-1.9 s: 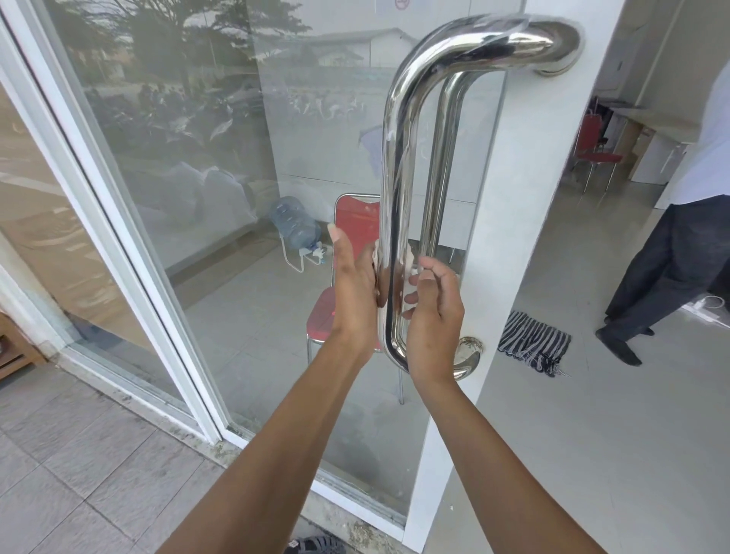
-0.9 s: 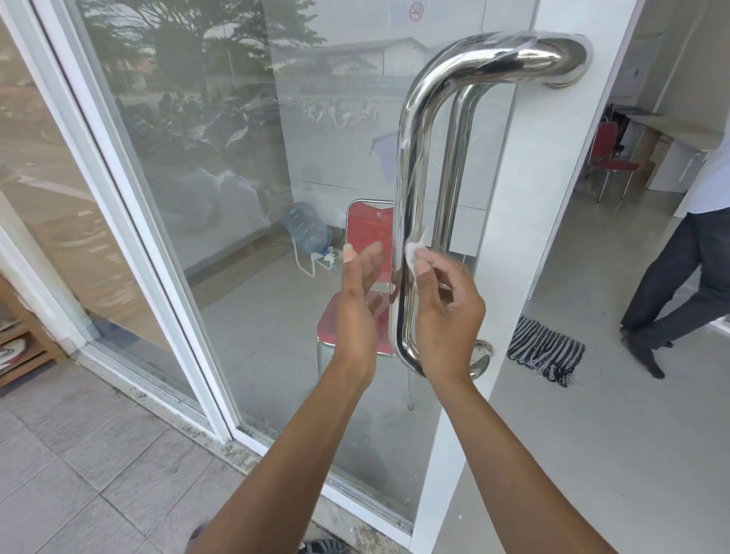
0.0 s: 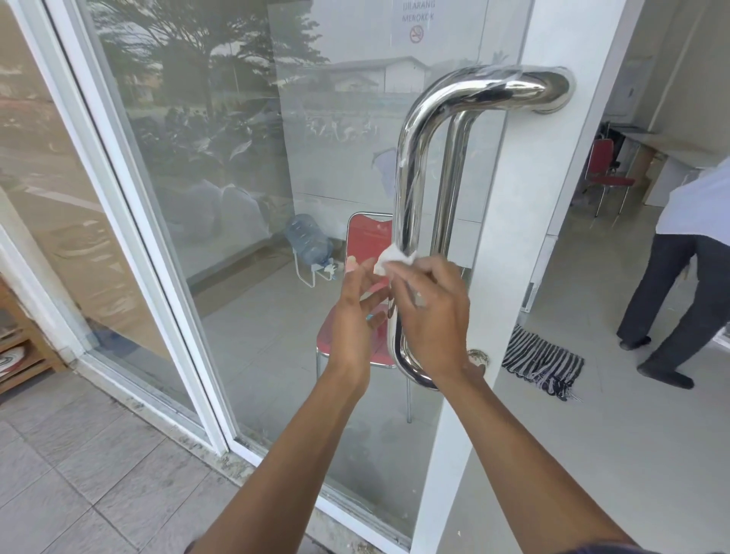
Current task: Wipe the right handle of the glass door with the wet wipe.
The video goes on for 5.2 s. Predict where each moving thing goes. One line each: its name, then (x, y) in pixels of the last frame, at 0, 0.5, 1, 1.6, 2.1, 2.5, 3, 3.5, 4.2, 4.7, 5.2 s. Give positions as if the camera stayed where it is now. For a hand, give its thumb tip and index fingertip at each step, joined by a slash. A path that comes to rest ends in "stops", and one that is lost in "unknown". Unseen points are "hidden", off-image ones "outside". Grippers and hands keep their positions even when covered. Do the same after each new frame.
white wet wipe: (392, 259) (389, 284) (394, 276) (393, 264) (424, 256) (418, 266) (424, 260) (423, 257) (401, 261) (401, 254) (394, 231)
left hand: (354, 260)/(385, 261) (343, 261)/(370, 260) (354, 272)/(380, 274) (377, 278)/(412, 266) (370, 197)/(425, 254) (366, 221)/(429, 266) (360, 224)/(426, 249) (348, 243)/(381, 240) (346, 241)/(378, 244) (360, 242)/(399, 244) (356, 236)/(398, 242)
right hand: (398, 274)/(392, 262) (395, 297)/(385, 288) (403, 287)/(390, 277) (418, 279)/(406, 265) (444, 267)/(436, 256) (441, 269)/(429, 257) (438, 267)/(430, 246) (435, 265)/(419, 262) (405, 256)/(410, 257) (406, 248)/(409, 246) (406, 230)/(404, 236)

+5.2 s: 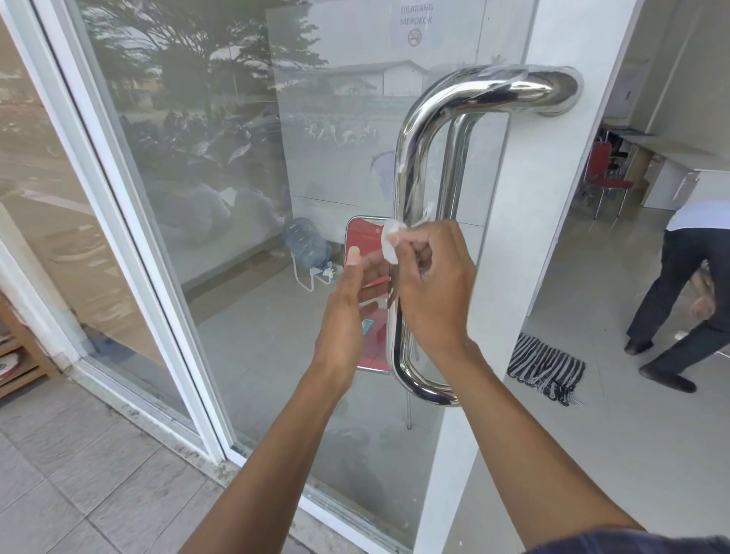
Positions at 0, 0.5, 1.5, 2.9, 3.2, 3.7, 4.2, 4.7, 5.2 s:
white wet wipe: (392, 240) (399, 204) (405, 256) (421, 242) (420, 229) (418, 261) (426, 170) (409, 182) (415, 186)
left hand: (352, 246)/(396, 252) (353, 249)/(393, 252) (397, 280)/(424, 251) (370, 172)/(431, 228) (373, 165)/(440, 207) (376, 209)/(436, 254) (353, 135)/(425, 165) (383, 182)/(397, 150) (373, 189)/(391, 153)
right hand: (404, 239)/(403, 245) (408, 194)/(415, 203) (415, 268)/(412, 255) (458, 230)/(449, 219) (478, 234)/(468, 222) (456, 241)/(442, 232) (452, 228)/(440, 214) (436, 199)/(425, 189) (433, 195)/(432, 184)

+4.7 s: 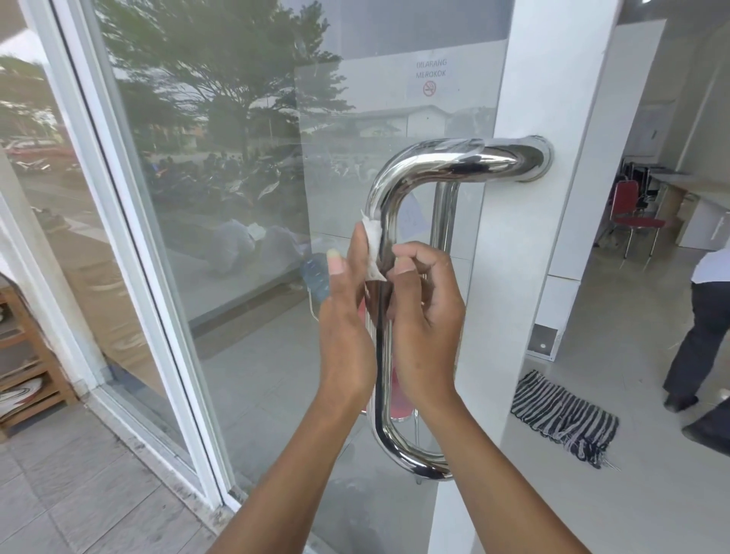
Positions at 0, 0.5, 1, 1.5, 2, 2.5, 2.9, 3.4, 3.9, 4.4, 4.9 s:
white wet wipe: (372, 248) (382, 250) (370, 220) (371, 251) (369, 263) (364, 231) (379, 214) (415, 215) (405, 223) (366, 192) (400, 164)
left hand: (340, 251)/(364, 215) (330, 257)/(360, 216) (312, 249)/(338, 208) (313, 252)/(343, 212) (303, 255)/(329, 214) (327, 256)/(357, 228) (362, 231)/(388, 194) (348, 129)/(432, 180) (352, 189)/(421, 246) (354, 184)/(400, 191) (364, 218)/(378, 167)
right hand: (405, 263)/(394, 252) (404, 257)/(401, 247) (383, 227)/(389, 224) (394, 256)/(386, 239) (371, 268)/(370, 261) (371, 224)/(379, 230) (432, 224)/(411, 226) (445, 224)/(428, 222) (436, 226)/(418, 226) (451, 226)/(432, 227) (394, 214)/(404, 199)

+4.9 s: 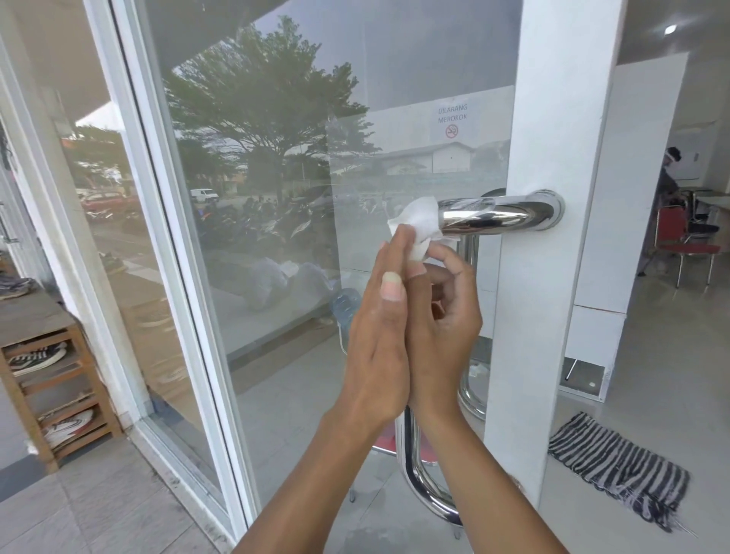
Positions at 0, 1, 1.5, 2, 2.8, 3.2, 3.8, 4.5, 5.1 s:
white wet wipe: (419, 223) (433, 247) (464, 221) (424, 213) (483, 206) (447, 209) (477, 201) (497, 193) (455, 200)
left hand: (388, 273)/(400, 225) (380, 228)/(387, 193) (404, 236)/(415, 202) (403, 270)/(425, 229) (459, 223)/(475, 187) (433, 234)/(430, 181) (457, 220)/(470, 179) (429, 203)/(442, 142) (392, 212)/(415, 194)
right hand: (416, 265)/(424, 251) (434, 248)/(439, 258) (477, 224)/(485, 241) (435, 233)/(434, 233) (511, 235)/(500, 235) (517, 236)/(510, 239) (519, 249)/(507, 253) (482, 220)/(480, 192) (462, 204)/(451, 202)

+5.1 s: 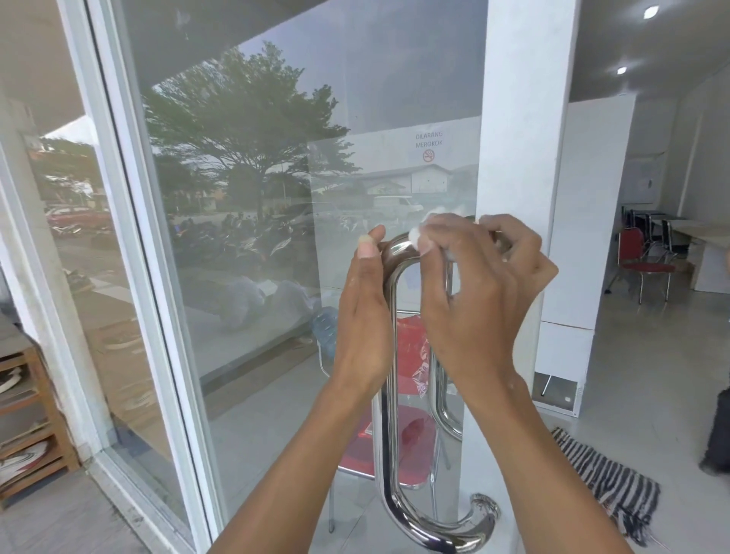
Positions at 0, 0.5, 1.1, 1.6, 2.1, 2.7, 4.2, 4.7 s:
white wet wipe: (428, 230) (442, 239) (450, 233) (473, 225) (484, 219) (498, 228) (480, 270) (494, 264)
left hand: (369, 240)/(391, 222) (360, 238)/(392, 223) (401, 253)/(403, 223) (454, 251)/(454, 213) (440, 246)/(452, 216) (453, 250)/(456, 222) (440, 237)/(456, 225) (434, 238)/(455, 221)
right hand: (435, 233)/(424, 231) (446, 251)/(428, 248) (464, 229)/(455, 222) (500, 204)/(473, 229) (508, 217)/(480, 216) (501, 249)/(508, 223) (460, 270)/(474, 271) (507, 266)/(517, 257)

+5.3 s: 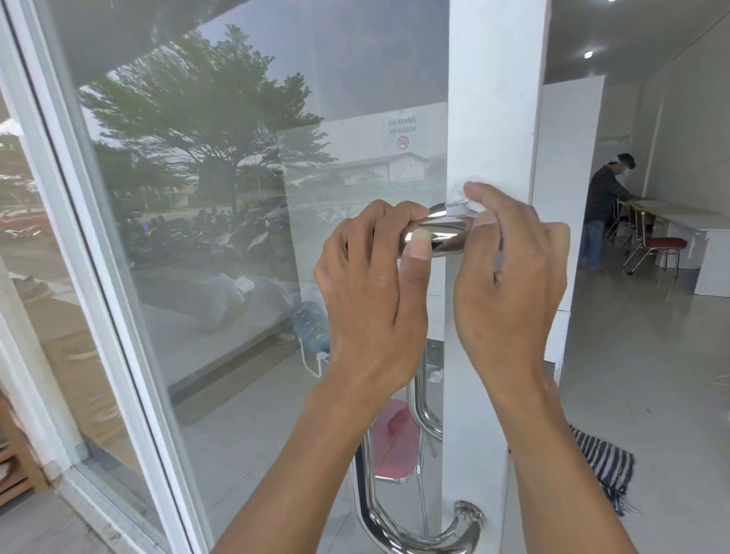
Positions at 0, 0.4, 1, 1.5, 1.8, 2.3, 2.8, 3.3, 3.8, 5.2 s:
white wet wipe: (468, 208) (459, 196) (431, 280) (402, 272) (385, 296) (371, 329) (379, 348) (354, 357) (330, 370) (404, 287)
left hand: (403, 233)/(420, 209) (408, 244)/(417, 210) (378, 241)/(394, 209) (367, 249)/(381, 213) (362, 299)/(368, 270) (366, 327)/(369, 314) (357, 339)/(342, 321) (369, 345)/(373, 347) (342, 341)/(334, 357) (313, 239)/(340, 262)
right hand: (497, 218)/(466, 184) (482, 231)/(457, 205) (434, 269)/(432, 251) (391, 276)/(381, 240) (394, 304)/(374, 303) (372, 318)/(344, 332) (399, 339)/(408, 367) (372, 339)/(358, 336) (331, 371)/(321, 356) (409, 263)/(399, 249)

